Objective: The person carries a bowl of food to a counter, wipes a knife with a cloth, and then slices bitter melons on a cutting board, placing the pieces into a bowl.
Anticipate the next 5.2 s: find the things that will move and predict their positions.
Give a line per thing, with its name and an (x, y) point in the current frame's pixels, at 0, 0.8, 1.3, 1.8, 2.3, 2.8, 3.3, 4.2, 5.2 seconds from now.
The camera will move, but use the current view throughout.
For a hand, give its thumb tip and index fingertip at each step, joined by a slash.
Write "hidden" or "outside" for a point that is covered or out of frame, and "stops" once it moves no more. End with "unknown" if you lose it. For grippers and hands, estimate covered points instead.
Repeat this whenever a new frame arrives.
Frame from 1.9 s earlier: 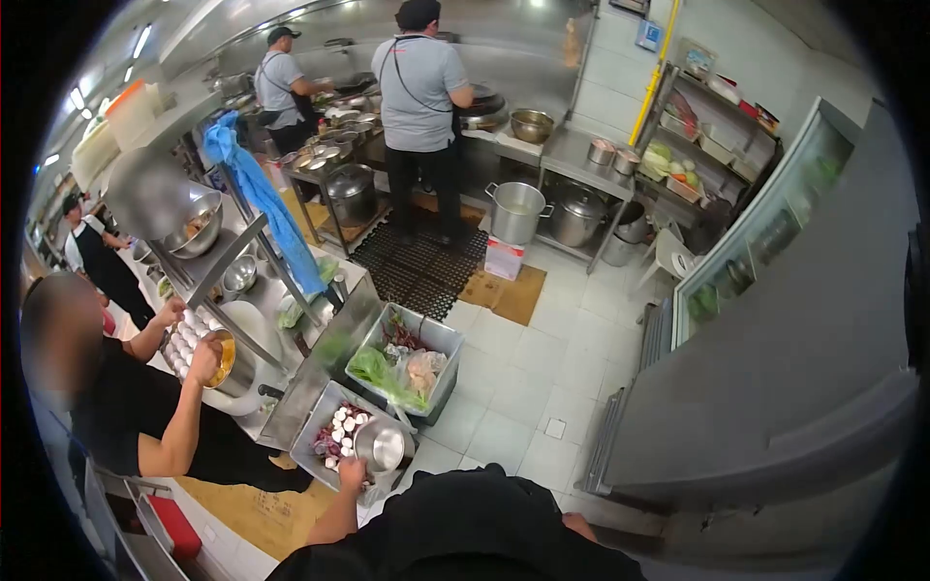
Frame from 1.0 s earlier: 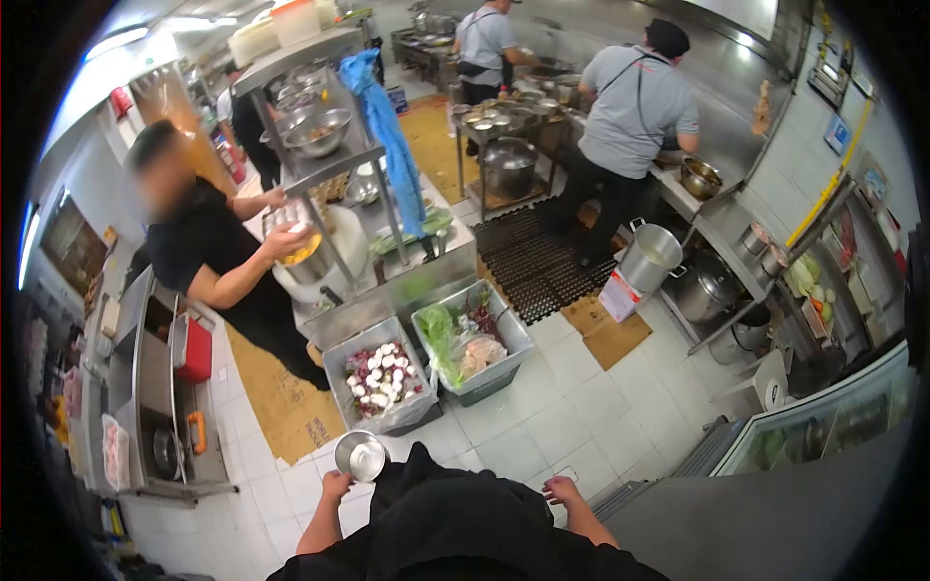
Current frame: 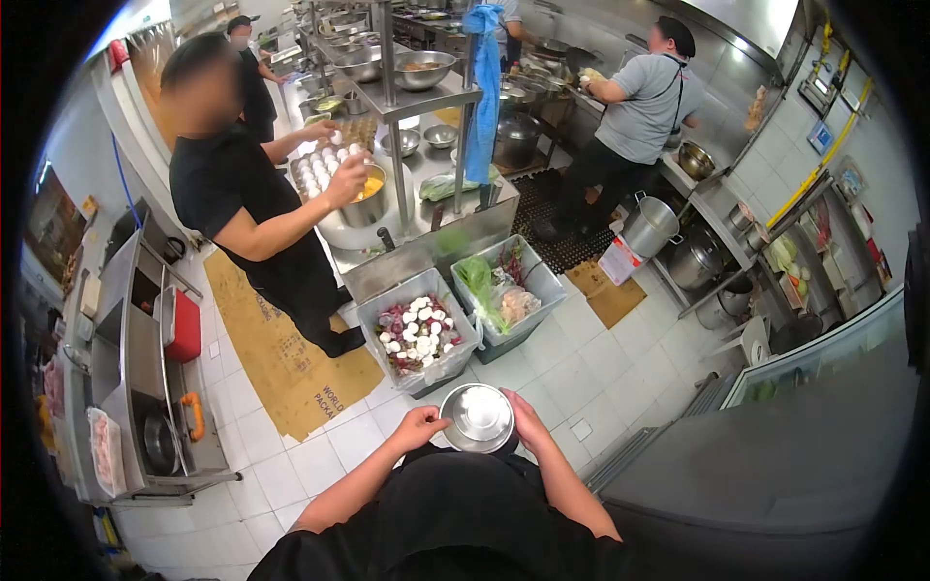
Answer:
small stainless steel pot: (477, 417) (442, 426) (518, 376) (591, 293) (514, 350) (430, 408) (540, 370) (458, 429) (379, 435)
left hand: (447, 422)/(434, 429) (410, 434)/(411, 441) (484, 383)/(488, 391) (544, 335)/(527, 301) (488, 366)/(467, 335) (391, 413)/(384, 376) (450, 403)/(456, 350) (425, 411)/(454, 391) (333, 406)/(368, 389)
right hand: (511, 393)/(502, 394) (459, 429)/(466, 391) (549, 362)/(543, 361) (648, 309)/(625, 277) (549, 345)/(545, 326) (473, 394)/(460, 374) (602, 358)/(557, 353) (567, 371)/(538, 373) (450, 412)/(427, 402)

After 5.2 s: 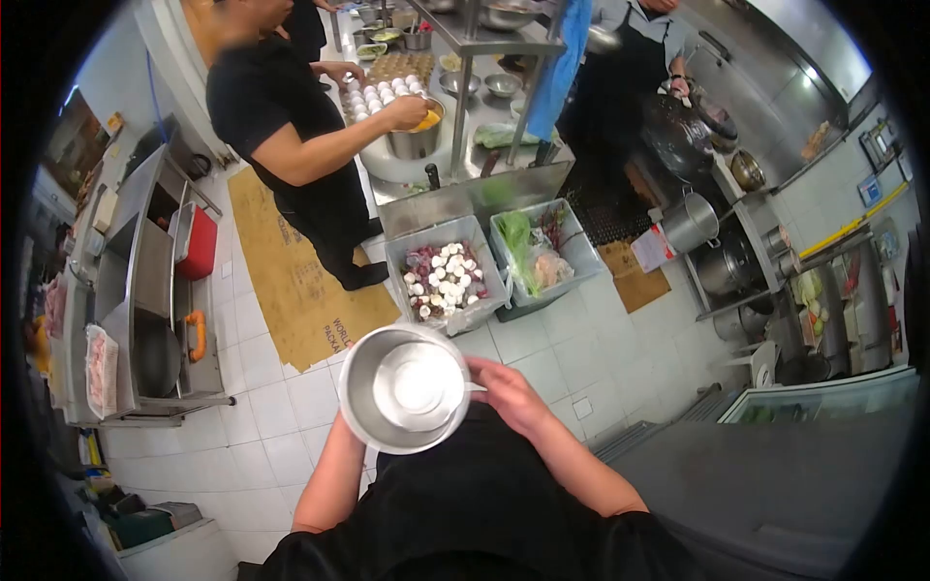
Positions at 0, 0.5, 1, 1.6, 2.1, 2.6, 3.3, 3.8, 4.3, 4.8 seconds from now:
small stainless steel pot: (405, 388) (395, 392) (614, 394) (339, 464) (218, 358) (196, 275) (129, 219) (235, 107) (210, 85) (305, 32)
left hand: (359, 349)/(400, 334) (370, 384)/(392, 372) (527, 396)/(530, 384) (311, 458)/(317, 430) (173, 409)/(194, 378) (141, 336)/(157, 326) (120, 212)/(136, 206) (176, 114)/(188, 116) (209, 86)/(219, 88) (298, 28)/(304, 37)
right hand: (488, 373)/(463, 359) (486, 397)/(465, 377) (644, 361)/(621, 354) (453, 426)/(429, 421) (252, 311)/(236, 309) (197, 250)/(187, 255) (145, 178)/(148, 185) (242, 90)/(235, 90) (238, 67)/(239, 73) (299, 24)/(314, 24)

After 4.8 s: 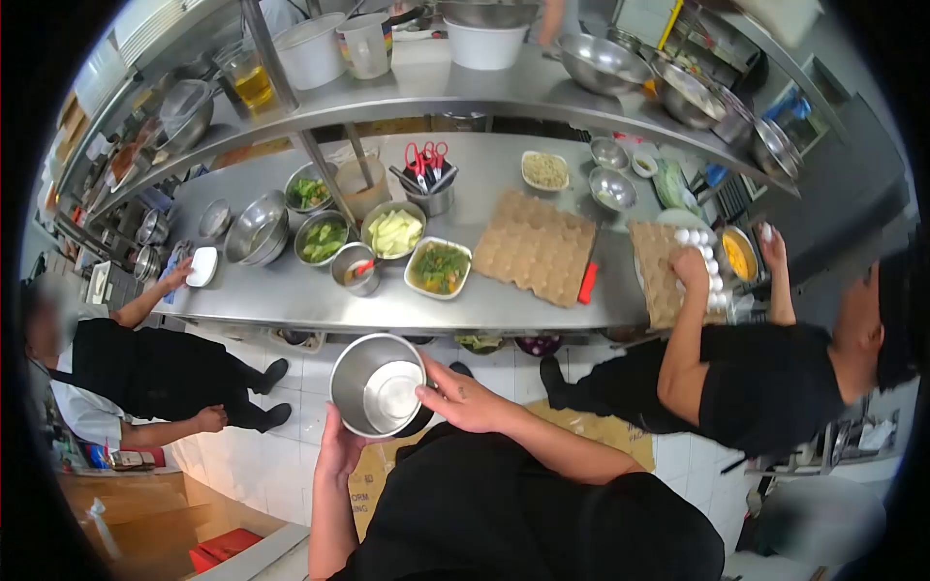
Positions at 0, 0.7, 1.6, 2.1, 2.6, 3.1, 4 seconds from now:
small stainless steel pot: (382, 385) (374, 355) (513, 276) (513, 276) (513, 276) hidden hidden
white square bowl of fried rice: (545, 171) (548, 184) (442, 291) (285, 503) outside (181, 570) (80, 418)
left hand: (331, 406)/(358, 394) (354, 373)/(361, 366) (419, 314)/(441, 308) (278, 526)/(277, 491) outside outside/(185, 566) (84, 431)/(81, 415)
right hand: (417, 395)/(409, 350) (560, 183)/(561, 186) (483, 287)/(468, 274) (284, 460)/(283, 462) (445, 434)/(450, 427) (272, 439)/(277, 434) (135, 370)/(140, 367)

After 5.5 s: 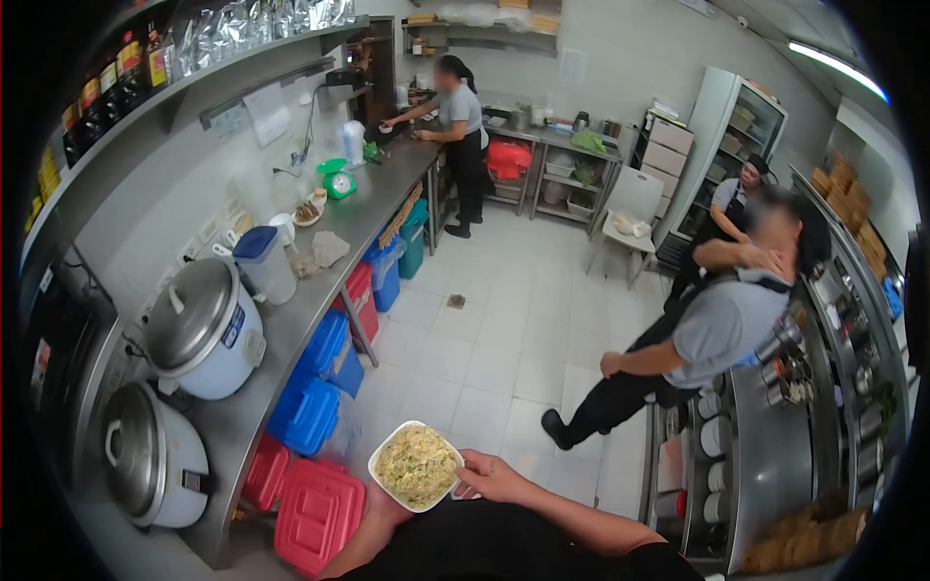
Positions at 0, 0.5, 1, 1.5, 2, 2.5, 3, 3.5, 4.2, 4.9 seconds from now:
white square bowl of fried rice: (416, 465) (371, 260) (351, 221) (372, 200) (395, 163) (395, 163) hidden hidden hidden hidden
left hand: (382, 454)/(417, 442) (346, 254)/(370, 249) (318, 328)/(335, 337) (403, 394)/(424, 401) (418, 424)/(435, 420) (496, 516)/(495, 506) (550, 501)/(546, 490) (521, 512)/(520, 502) outside unknown
right hand: (456, 470)/(447, 462) (398, 257)/(393, 260) (368, 215)/(365, 219) (380, 187)/(381, 191) (397, 132)/(398, 132) (363, 126)/(364, 125) (355, 427)/(354, 426) outside outside unknown

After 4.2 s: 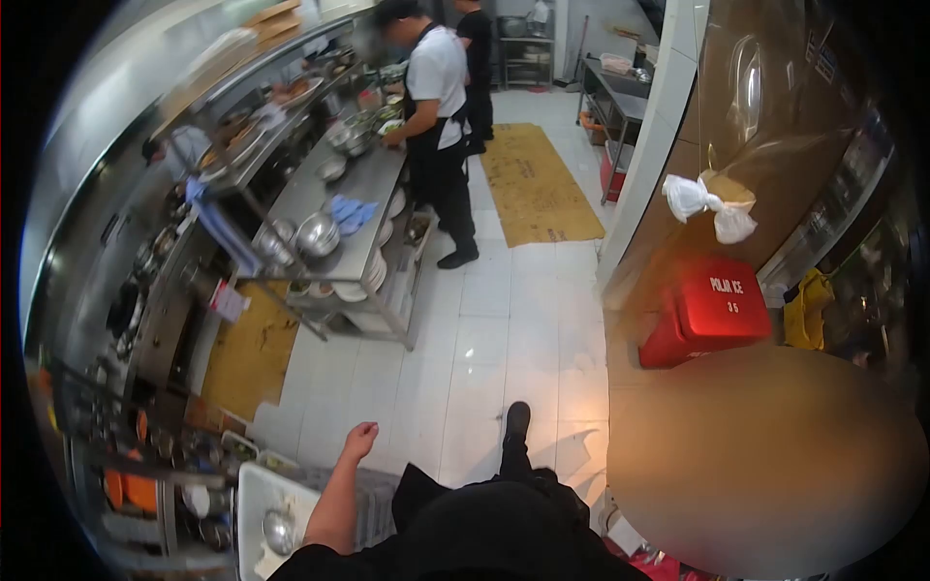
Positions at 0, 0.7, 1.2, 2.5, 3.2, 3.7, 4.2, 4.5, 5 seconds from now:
left hand: (379, 431)/(378, 428) (450, 380)/(448, 390) (486, 163)/(486, 166) (505, 85)/(505, 87) (530, 135)/(529, 141) (498, 118)/(497, 122) (528, 119)/(530, 122) (557, 119)/(559, 123) (548, 122)/(549, 128)
right hand: (597, 524)/(598, 528) (580, 231)/(579, 236) (596, 218)/(598, 226) (581, 91)/(578, 91) (533, 71)/(535, 72) (568, 98)/(568, 102) (546, 83)/(545, 86) (565, 99)/(562, 101) (553, 92)/(550, 94)

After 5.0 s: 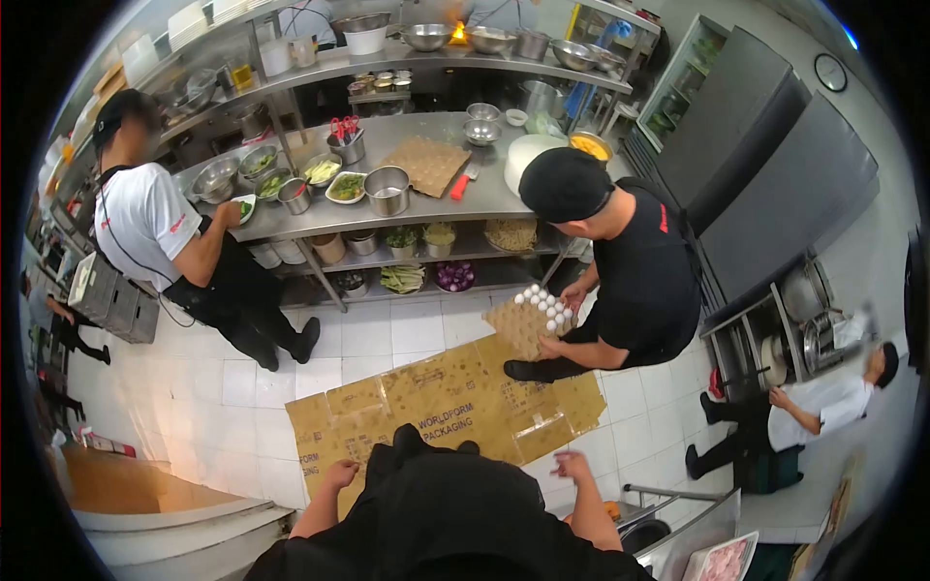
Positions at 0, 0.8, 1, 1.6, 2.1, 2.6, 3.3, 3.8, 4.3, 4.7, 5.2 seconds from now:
red-handled kitchen knife: (465, 177) (465, 177) (465, 177) (465, 177) (465, 177) (465, 177) (465, 177) (465, 177) (465, 177) (472, 180) (540, 173)
left hand: (357, 464)/(356, 466) (302, 475)/(301, 480) (306, 457)/(307, 462) (349, 406)/(350, 407) (326, 426)/(327, 429) (367, 435)/(366, 439) (524, 359)/(520, 363) (526, 235)/(519, 229) (441, 174)/(433, 157) (480, 189)/(473, 180) (547, 179)/(547, 183)
right hand: (553, 470)/(551, 462) (490, 494)/(490, 487) (488, 473)/(488, 464) (515, 490)/(513, 490) (513, 440)/(516, 432) (533, 416)/(529, 404) (623, 438)/(621, 442) (626, 265)/(624, 265) (599, 198)/(594, 199) (587, 193)/(582, 195) (556, 178)/(544, 183)

